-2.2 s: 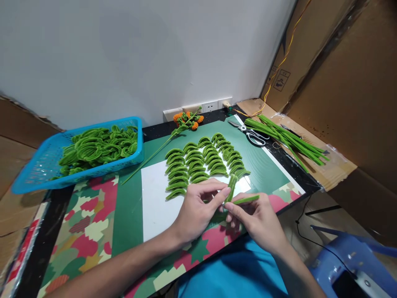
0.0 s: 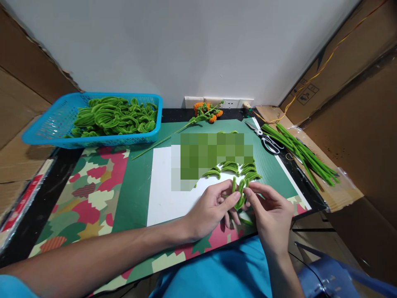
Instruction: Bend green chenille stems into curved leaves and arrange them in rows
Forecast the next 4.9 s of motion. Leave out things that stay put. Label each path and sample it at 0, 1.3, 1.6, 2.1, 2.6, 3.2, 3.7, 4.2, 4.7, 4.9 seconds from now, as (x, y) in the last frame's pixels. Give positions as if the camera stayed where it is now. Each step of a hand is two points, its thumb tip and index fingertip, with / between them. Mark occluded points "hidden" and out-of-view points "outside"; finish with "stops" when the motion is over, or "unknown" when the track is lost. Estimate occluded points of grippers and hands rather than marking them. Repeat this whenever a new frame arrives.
green chenille stem leaf: (240, 197) (236, 205) (245, 194) (240, 195) (240, 195) (242, 195) (236, 196) (239, 206) (238, 202) (237, 201)
left hand: (248, 197)/(238, 200) (239, 189)/(239, 201) (244, 195)/(240, 192) (243, 191)/(239, 190) (242, 193)/(239, 192) (245, 194)/(240, 193) (231, 192)/(230, 194) (238, 199)/(231, 200) (242, 199)/(235, 197) (242, 196)/(237, 195)
right hand: (246, 190)/(248, 185) (243, 191)/(242, 191) (255, 184)/(256, 184) (241, 196)/(244, 186) (244, 194)/(244, 195) (245, 193)/(244, 193) (242, 219)/(241, 226) (257, 199)/(251, 198) (242, 199)/(242, 194) (242, 198)/(241, 191)

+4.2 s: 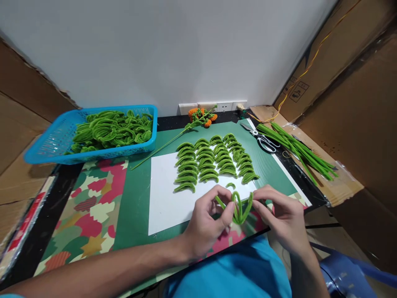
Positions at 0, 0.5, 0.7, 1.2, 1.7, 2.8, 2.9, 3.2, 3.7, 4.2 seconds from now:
green chenille stem leaf: (238, 209) (236, 204) (236, 204) (233, 202) (235, 202) (236, 206) (236, 206) (237, 204) (235, 206) (244, 242)
left hand: (236, 202)/(230, 203) (239, 202)/(233, 200) (239, 198)/(235, 197) (238, 194)/(235, 201) (238, 195)/(236, 204) (244, 206)/(241, 212) (244, 207)/(240, 213) (242, 203)/(238, 210) (240, 201)/(235, 206) (249, 243)/(247, 245)
right hand: (254, 200)/(249, 200) (240, 202)/(240, 196) (240, 200)/(239, 194) (240, 201)/(235, 193) (243, 201)/(250, 180) (245, 200)/(242, 205) (245, 200)/(243, 205) (248, 198)/(243, 193) (240, 206)/(236, 200) (270, 189)/(264, 186)

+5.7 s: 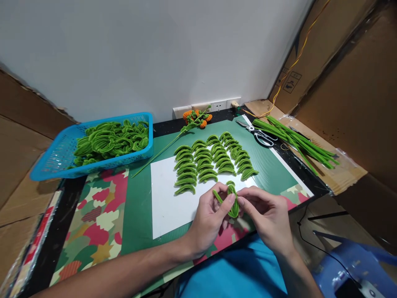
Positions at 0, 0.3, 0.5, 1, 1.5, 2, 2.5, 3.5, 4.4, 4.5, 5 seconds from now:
green chenille stem leaf: (233, 204) (236, 204) (236, 212) (233, 213) (234, 211) (235, 209) (239, 204) (237, 202) (238, 203) (239, 203) (240, 206)
left hand: (236, 193)/(233, 200) (237, 195)/(237, 203) (238, 198)/(239, 211) (240, 198)/(237, 214) (242, 200)/(238, 214) (242, 199)/(232, 213) (244, 202)/(242, 210) (241, 194)/(241, 204) (242, 196)/(242, 204) (244, 197)/(242, 204) (247, 199)/(244, 209)
right hand: (237, 199)/(235, 197) (240, 196)/(235, 186) (242, 199)/(235, 195) (244, 206)/(240, 207) (247, 209)/(239, 211) (247, 209)/(238, 210) (250, 205)/(241, 201) (247, 196)/(243, 197) (246, 191)/(246, 197) stops

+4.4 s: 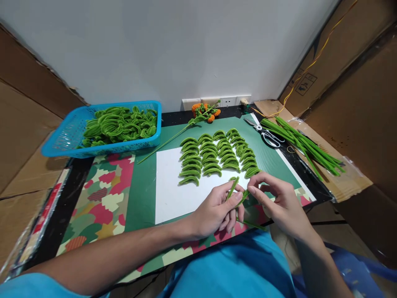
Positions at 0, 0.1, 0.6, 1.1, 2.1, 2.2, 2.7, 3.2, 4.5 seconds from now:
left hand: (246, 192)/(244, 199) (247, 192)/(245, 200) (250, 194)/(246, 205) (248, 192)/(244, 196) (252, 204)/(248, 209) (251, 203)/(249, 209) (250, 198)/(246, 208) (248, 195)/(243, 203) (239, 186)/(237, 191)
right hand: (250, 186)/(249, 193) (250, 186)/(249, 193) (251, 187)/(249, 192) (248, 189)/(244, 189) (249, 194)/(249, 203) (247, 191)/(248, 202) (251, 189)/(248, 191) (251, 198)/(249, 198) (240, 192)/(236, 188)

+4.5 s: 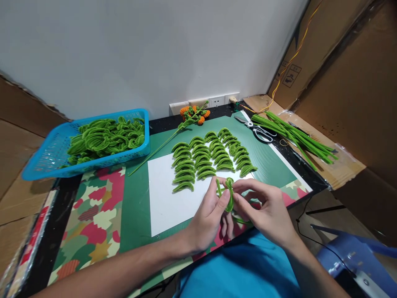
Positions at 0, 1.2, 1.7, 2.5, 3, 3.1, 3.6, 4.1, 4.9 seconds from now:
left hand: (233, 188)/(232, 193) (239, 192)/(233, 199) (242, 194)/(235, 200) (240, 191)/(235, 197) (241, 192)/(235, 201) (241, 193)/(235, 201) (245, 198)/(242, 208) (247, 199)/(242, 207) (236, 188)/(232, 194)
right hand: (235, 195)/(231, 191) (233, 195)/(237, 192) (234, 195)/(240, 196) (237, 197)/(238, 192) (243, 192)/(240, 181) (243, 194)/(240, 183) (241, 192)/(240, 198) (240, 190)/(233, 194) (242, 194)/(232, 195)

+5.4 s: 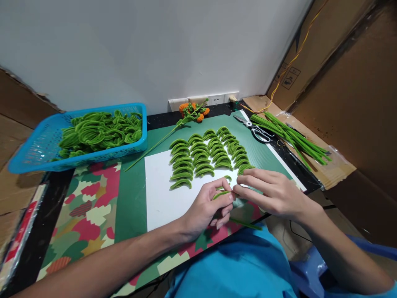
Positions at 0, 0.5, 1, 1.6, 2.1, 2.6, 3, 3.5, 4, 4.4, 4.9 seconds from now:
green chenille stem leaf: (223, 195) (229, 203) (223, 182) (228, 187) (238, 189) (239, 195) (238, 202) (222, 194) (224, 200) (219, 196) hidden
left hand: (239, 193)/(230, 196) (247, 207)/(239, 209) (241, 183)/(236, 189) (245, 189)/(235, 194) (234, 196)/(235, 209) (250, 197)/(238, 212) (248, 209)/(234, 226) (243, 194)/(232, 214) (246, 199)/(237, 221) (237, 190)/(227, 210) (226, 196)/(222, 204)
right hand: (246, 194)/(232, 194) (244, 211)/(242, 215) (239, 178)/(244, 195) (247, 194)/(240, 189) (239, 186)/(244, 204) (243, 200)/(245, 203) (243, 203)/(249, 219) (241, 188)/(240, 198) (243, 196)/(244, 208) (237, 185)/(243, 199) (230, 185)/(237, 198)

